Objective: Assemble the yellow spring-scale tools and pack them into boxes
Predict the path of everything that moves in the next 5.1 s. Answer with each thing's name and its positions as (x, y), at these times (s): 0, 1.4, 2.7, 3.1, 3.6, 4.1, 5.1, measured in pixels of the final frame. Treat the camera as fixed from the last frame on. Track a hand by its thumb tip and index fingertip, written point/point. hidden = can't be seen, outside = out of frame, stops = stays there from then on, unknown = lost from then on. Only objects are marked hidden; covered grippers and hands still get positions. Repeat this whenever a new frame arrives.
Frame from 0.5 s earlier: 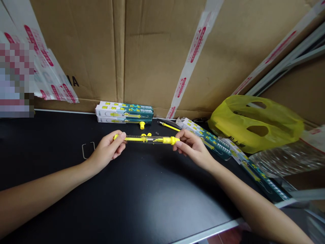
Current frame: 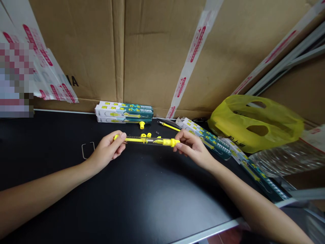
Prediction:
right hand: (174, 142)/(177, 145) (176, 140)/(176, 149) (173, 142)/(175, 147) (174, 142)/(176, 148) (175, 140)/(176, 150) (175, 140)/(176, 152) (175, 142)/(175, 146)

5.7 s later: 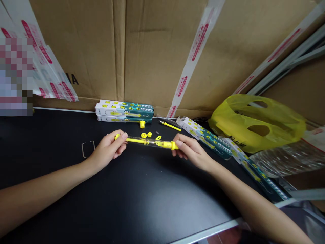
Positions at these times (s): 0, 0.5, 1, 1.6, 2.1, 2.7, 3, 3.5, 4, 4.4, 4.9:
right hand: (175, 141)/(176, 150) (175, 141)/(176, 152) (174, 142)/(175, 150) (172, 144)/(174, 150) (172, 145)/(173, 151) (171, 145)/(174, 150) stops

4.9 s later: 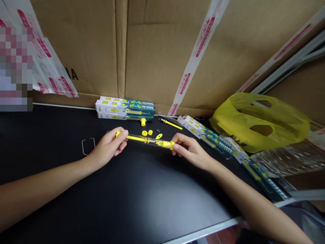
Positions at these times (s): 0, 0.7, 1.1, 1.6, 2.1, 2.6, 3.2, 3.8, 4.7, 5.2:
right hand: (171, 145)/(173, 150) (170, 146)/(173, 150) (170, 147)/(172, 151) (172, 145)/(173, 149) (175, 139)/(175, 151) (175, 139)/(174, 149) (170, 147)/(171, 143) (170, 147)/(168, 137) (168, 148)/(170, 142) (173, 145)/(169, 140)

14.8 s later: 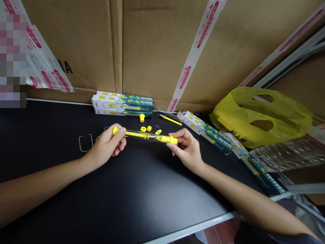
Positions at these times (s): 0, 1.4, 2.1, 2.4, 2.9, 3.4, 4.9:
yellow and clear spring-scale tube: (145, 136) (144, 136) (143, 136) (143, 136) (144, 137) (144, 136) (144, 148)
left hand: (126, 129)/(122, 137) (126, 128)/(122, 138) (126, 128)/(122, 137) (126, 128)/(122, 138) (125, 128)/(122, 137) (126, 128)/(122, 137) (134, 146)/(136, 155)

